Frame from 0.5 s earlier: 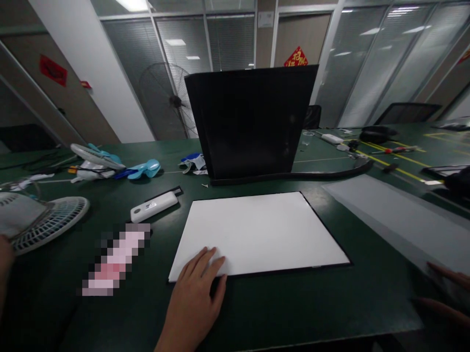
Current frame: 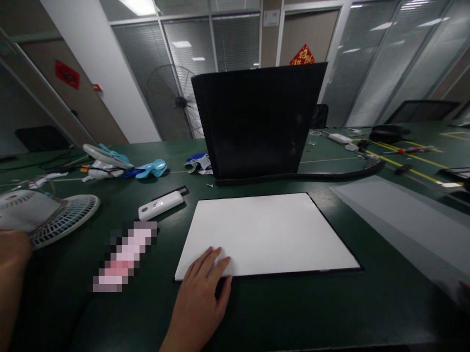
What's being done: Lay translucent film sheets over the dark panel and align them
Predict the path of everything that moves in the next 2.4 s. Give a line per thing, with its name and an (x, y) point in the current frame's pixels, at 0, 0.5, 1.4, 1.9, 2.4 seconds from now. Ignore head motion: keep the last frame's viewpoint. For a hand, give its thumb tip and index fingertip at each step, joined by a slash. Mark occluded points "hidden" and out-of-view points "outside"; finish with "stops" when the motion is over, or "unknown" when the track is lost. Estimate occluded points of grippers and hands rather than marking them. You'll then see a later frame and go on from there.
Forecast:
translucent film sheet: hidden (403, 212) (403, 212) (346, 220) (311, 225)
left hand: (224, 276)/(230, 260) (221, 280)/(237, 270) (229, 282)/(237, 265) (228, 281)/(239, 265) (226, 284)/(239, 277)

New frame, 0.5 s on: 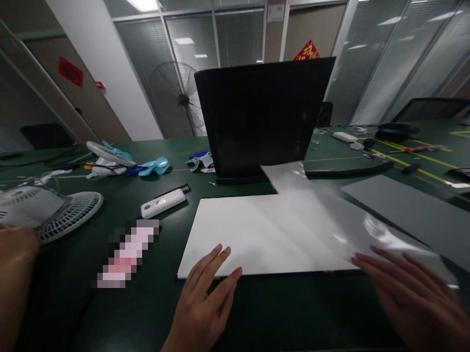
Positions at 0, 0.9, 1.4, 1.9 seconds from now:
translucent film sheet: (415, 213) (415, 213) (353, 221) (316, 225)

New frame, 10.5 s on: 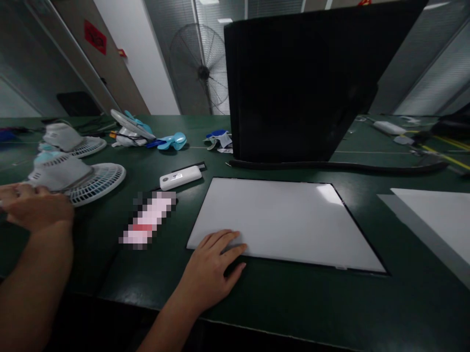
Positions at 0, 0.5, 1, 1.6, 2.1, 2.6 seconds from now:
translucent film sheet: hidden hidden (297, 220) (279, 221) stops
left hand: (239, 261)/(247, 249) (238, 262)/(246, 249) (237, 266)/(246, 267) (234, 258)/(244, 245) (235, 256)/(245, 247) (233, 261)/(249, 256)

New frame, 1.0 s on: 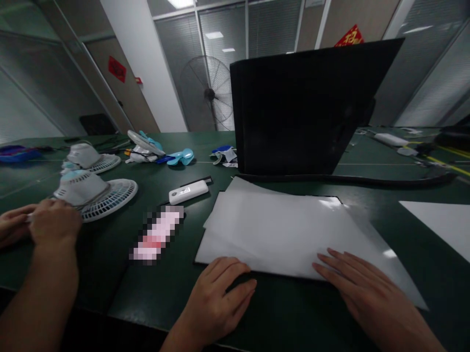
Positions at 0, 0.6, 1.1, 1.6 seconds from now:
translucent film sheet: (305, 235) (287, 235) stops
left hand: (246, 283)/(255, 284) (243, 274)/(252, 261) (243, 272)/(253, 262) (242, 277)/(258, 272)

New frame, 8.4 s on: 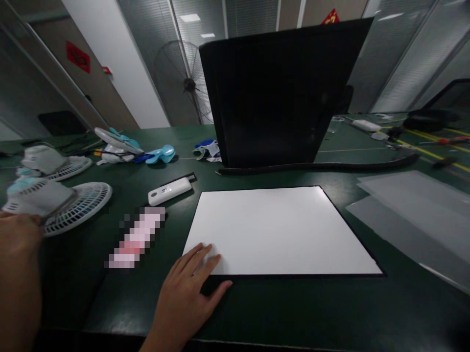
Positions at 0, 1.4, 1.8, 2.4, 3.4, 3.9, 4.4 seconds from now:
translucent film sheet: (426, 203) (426, 203) (378, 217) (325, 232) (276, 231) (276, 231) hidden
translucent film sheet: hidden hidden (402, 189) (402, 189) (402, 189) (353, 216) (328, 230)

